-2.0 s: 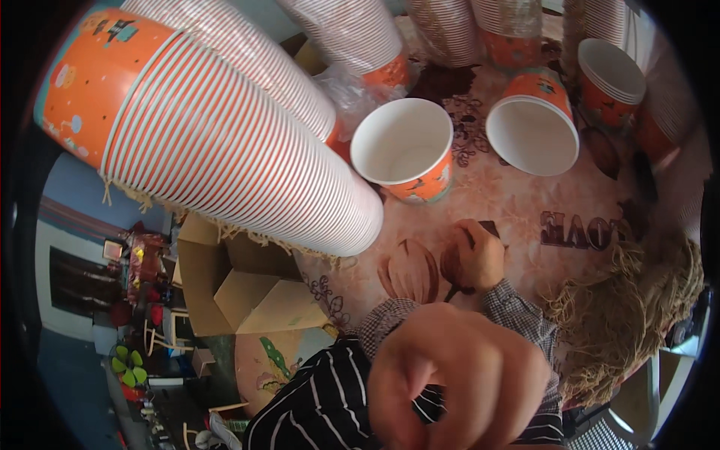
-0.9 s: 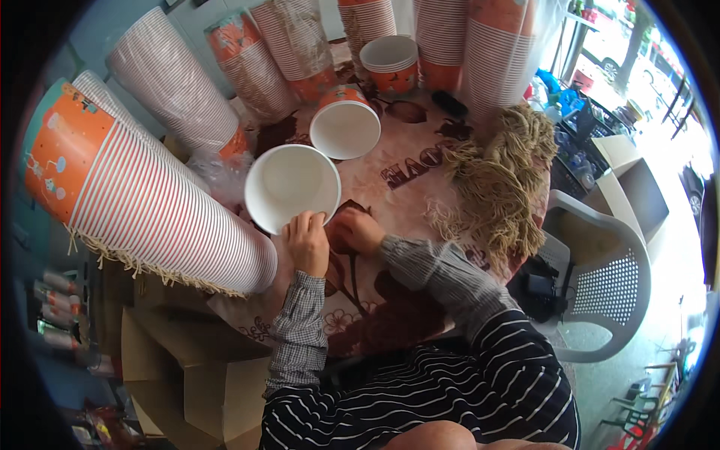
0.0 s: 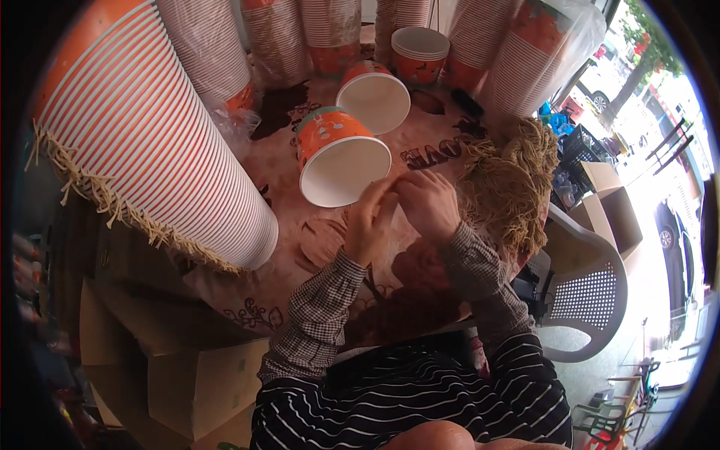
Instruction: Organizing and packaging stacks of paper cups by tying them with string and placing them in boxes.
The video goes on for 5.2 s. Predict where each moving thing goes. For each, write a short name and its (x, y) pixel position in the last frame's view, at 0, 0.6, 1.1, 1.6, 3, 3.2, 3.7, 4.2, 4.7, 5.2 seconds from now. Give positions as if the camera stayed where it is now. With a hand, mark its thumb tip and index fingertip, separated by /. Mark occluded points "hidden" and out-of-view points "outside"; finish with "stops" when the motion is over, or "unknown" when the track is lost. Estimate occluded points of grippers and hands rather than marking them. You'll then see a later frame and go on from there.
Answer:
piece of tan twine: hidden (384, 197) (372, 204) (374, 203) (371, 200) stops
left hand: (397, 195)/(396, 177) (373, 204)/(378, 210) (373, 203)/(374, 208) (364, 191)/(360, 214) (366, 202)/(363, 198) (368, 202)/(365, 196) (363, 204)/(360, 181) (364, 200)/(359, 189) (368, 202)/(364, 191) (369, 200)/(367, 191)
right hand: (401, 193)/(400, 188) (401, 193)/(399, 186) (381, 210)/(378, 206) (379, 205)/(378, 207) (381, 206)/(379, 201) (380, 203)/(379, 198) (388, 181)/(386, 182) (375, 201)/(372, 204) (375, 199)/(371, 201) (375, 199)/(372, 193)

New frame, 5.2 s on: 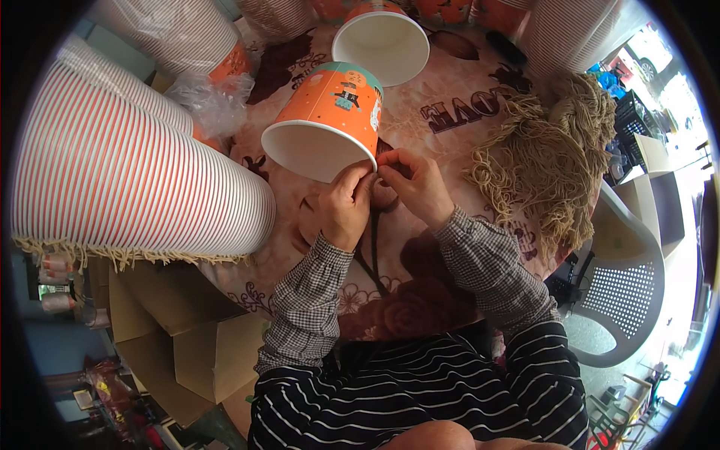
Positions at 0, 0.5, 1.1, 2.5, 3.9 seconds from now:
orange Halloween paper cup: (326, 120) (324, 121) (311, 131) (328, 129) (319, 139)
piece of tan twine: (378, 168) (380, 163) (389, 151) (429, 147) (436, 136)
left hand: (373, 174)/(370, 163) (374, 162)/(372, 149) (390, 160)/(391, 157) (388, 154)/(390, 150) (382, 160)/(386, 141)
right hand: (383, 170)/(381, 161) (385, 169)/(384, 157) (383, 157)/(375, 146) (400, 156)/(403, 147) (410, 148)/(410, 141)

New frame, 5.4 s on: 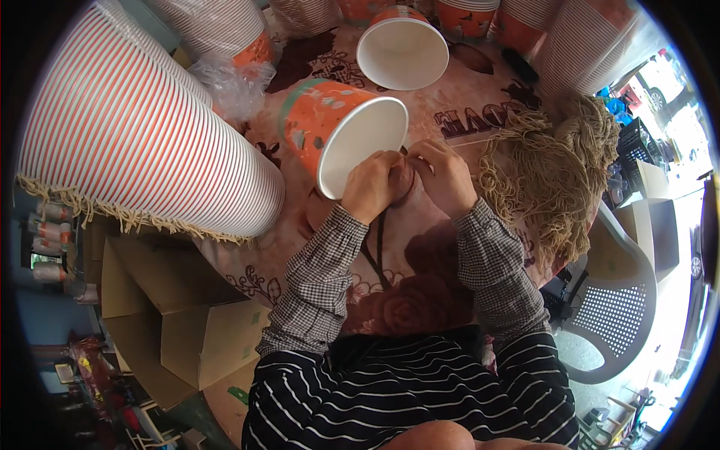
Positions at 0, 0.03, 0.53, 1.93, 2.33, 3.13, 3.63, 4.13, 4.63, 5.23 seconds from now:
orange Halloween paper cup: (343, 134) (340, 135) (319, 141) (335, 135) stops
left hand: (398, 167)/(399, 158) (395, 166)/(397, 155) (381, 154)/(382, 146) (399, 168)/(402, 162) (398, 166)/(402, 162) (396, 157)/(400, 155) (396, 158)/(399, 157) (392, 155)/(397, 154) (394, 155)/(393, 156) (399, 160)/(397, 157)
right hand: (416, 162)/(415, 155) (416, 162)/(414, 156) (416, 163)/(413, 156) (402, 162)/(398, 157) (404, 159)/(400, 152) (403, 160)/(401, 154) (408, 154)/(405, 155) (403, 157)/(401, 159) stops

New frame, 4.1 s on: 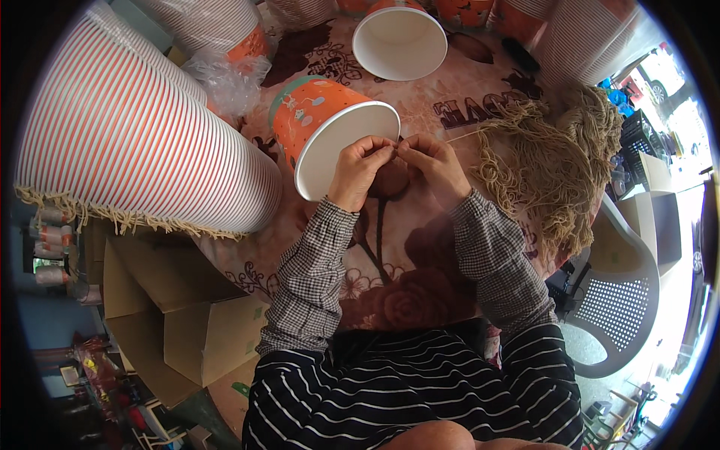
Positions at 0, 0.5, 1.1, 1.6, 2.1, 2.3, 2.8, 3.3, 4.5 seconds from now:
orange Halloween paper cup: (333, 133) (332, 134) (333, 132) (332, 132) (336, 132) (334, 133) (336, 132) (333, 132) (321, 148)
piece of tan twine: (447, 141) (446, 141) (448, 140) (446, 142) (445, 140) (443, 139) (438, 141) (432, 145) (411, 143)
right hand: (402, 149)/(400, 150) (403, 151)/(400, 151) (404, 151)/(404, 148) (406, 154)/(405, 144) (404, 155)/(403, 143) (402, 157)/(402, 141) (403, 156)/(401, 143) (409, 143)/(407, 142) (421, 138)/(423, 140)

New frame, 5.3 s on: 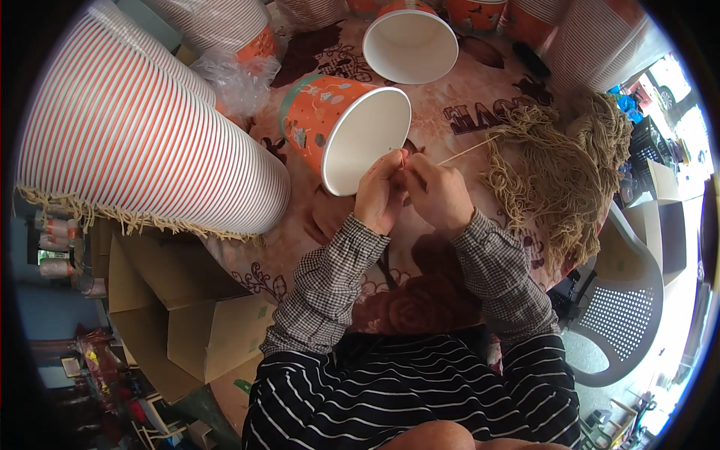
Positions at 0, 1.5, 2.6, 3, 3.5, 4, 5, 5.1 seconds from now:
orange Halloween paper cup: (345, 129) (313, 103) (383, 91) stops
piece of tan twine: (443, 161) (372, 171) (418, 155) (429, 162) (425, 160) (411, 155) stops
left hand: (395, 151)/(403, 150) (356, 132)/(364, 137) (405, 146)/(430, 160) (393, 146)/(401, 150) (418, 164)/(423, 171) (417, 168)/(415, 163) (405, 150)/(400, 160) (407, 152)/(403, 158)
right hand: (410, 173)/(413, 169) (392, 218)/(392, 215) (453, 131)/(440, 132) (460, 129)/(447, 125) (458, 130)/(443, 122) (426, 153)/(427, 148) (414, 169)/(417, 166) (415, 169)/(419, 165)

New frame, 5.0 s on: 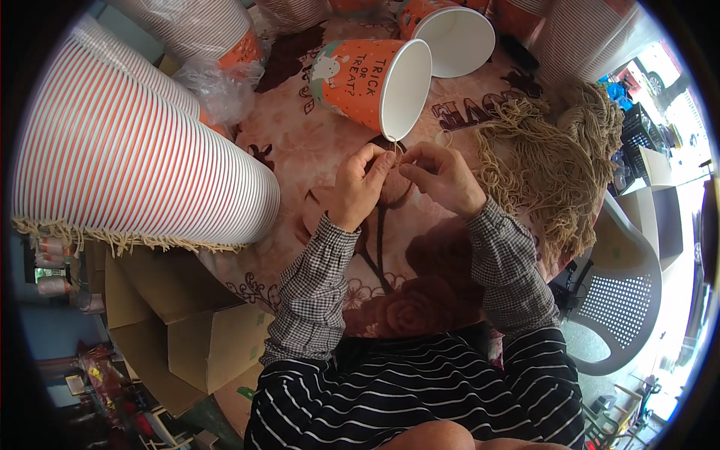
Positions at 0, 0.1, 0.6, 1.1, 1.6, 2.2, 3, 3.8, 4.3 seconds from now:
orange Halloween paper cup: (374, 87) (374, 87) (368, 90) (346, 95) (352, 104) (317, 102) (378, 99) (389, 98) (393, 93)
piece of tan twine: (398, 156) (399, 156) (392, 150) (432, 161) (422, 141) (418, 157) (420, 140) (381, 142) (376, 178)
left hand: (395, 151)/(391, 161) (397, 153)/(393, 159) (365, 148)/(358, 126) (303, 137)/(299, 110) (302, 133)/(300, 108) (413, 168)/(404, 135) (388, 156)/(390, 141) (362, 140)/(366, 127) (361, 136)/(368, 130)
right hand: (405, 170)/(408, 166) (407, 170)/(410, 166) (421, 151)/(422, 148) (469, 136)/(467, 137) (477, 126)/(472, 122) (482, 185)/(478, 187) (468, 155)/(463, 149) (395, 187)/(396, 180) (388, 229)/(385, 224)

